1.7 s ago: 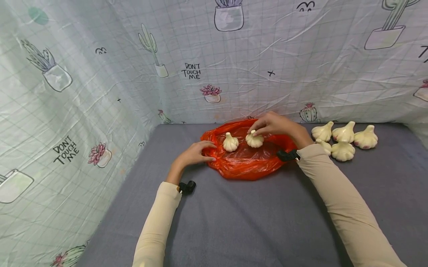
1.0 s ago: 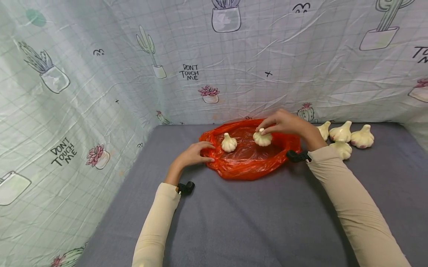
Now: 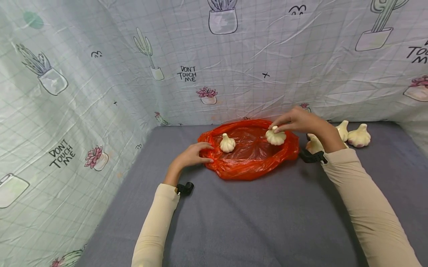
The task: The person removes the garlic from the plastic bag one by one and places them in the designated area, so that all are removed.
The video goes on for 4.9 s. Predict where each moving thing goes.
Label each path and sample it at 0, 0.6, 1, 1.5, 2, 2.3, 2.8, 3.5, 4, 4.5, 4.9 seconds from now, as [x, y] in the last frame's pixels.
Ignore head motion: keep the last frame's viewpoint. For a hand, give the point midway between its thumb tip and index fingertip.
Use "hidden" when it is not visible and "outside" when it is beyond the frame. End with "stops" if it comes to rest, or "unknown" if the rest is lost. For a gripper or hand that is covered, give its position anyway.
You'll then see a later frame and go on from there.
white garlic bulb: [276, 136] [289, 137] [298, 136] [308, 137] [316, 136] [322, 137] [334, 139] [345, 139] [358, 139] [369, 144] [373, 146]
right hand: [273, 132] [287, 133] [295, 132] [308, 132] [316, 131] [323, 131] [336, 132] [349, 131] [361, 130] [373, 132] [376, 135]

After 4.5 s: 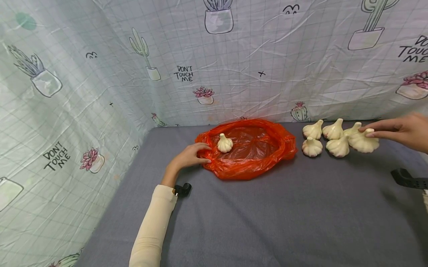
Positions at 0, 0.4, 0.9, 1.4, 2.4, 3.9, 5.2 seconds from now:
white garlic bulb: [364, 142] [367, 144] [367, 146] [367, 148] [364, 152] [362, 152] [359, 150]
right hand: [367, 130] [371, 133] [370, 135] [369, 137] [364, 143] [363, 145] [358, 141]

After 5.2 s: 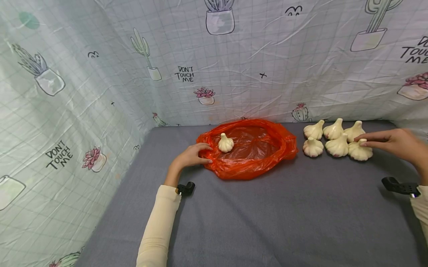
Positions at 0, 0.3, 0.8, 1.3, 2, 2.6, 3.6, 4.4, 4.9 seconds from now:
right hand: [359, 142] [358, 141] [358, 141] [348, 132] [304, 131] [274, 129] [240, 126] [224, 131] [221, 135]

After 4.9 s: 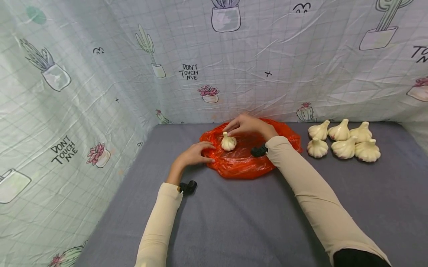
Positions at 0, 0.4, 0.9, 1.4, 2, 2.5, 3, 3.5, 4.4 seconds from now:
white garlic bulb: [229, 142] [228, 143] [228, 143] [228, 143] [229, 145] [235, 151] [247, 155] [258, 156] [279, 154]
right hand: [225, 134] [224, 136] [223, 136] [222, 136] [224, 140] [231, 147] [241, 151] [252, 152] [276, 150]

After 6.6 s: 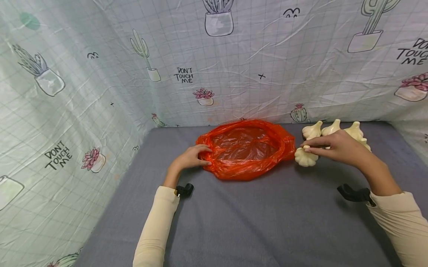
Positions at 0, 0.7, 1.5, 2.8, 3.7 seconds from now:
white garlic bulb: [306, 156] [314, 158] [335, 165] [364, 174] hidden
right hand: [306, 151] [312, 153] [333, 159] [363, 164] unknown

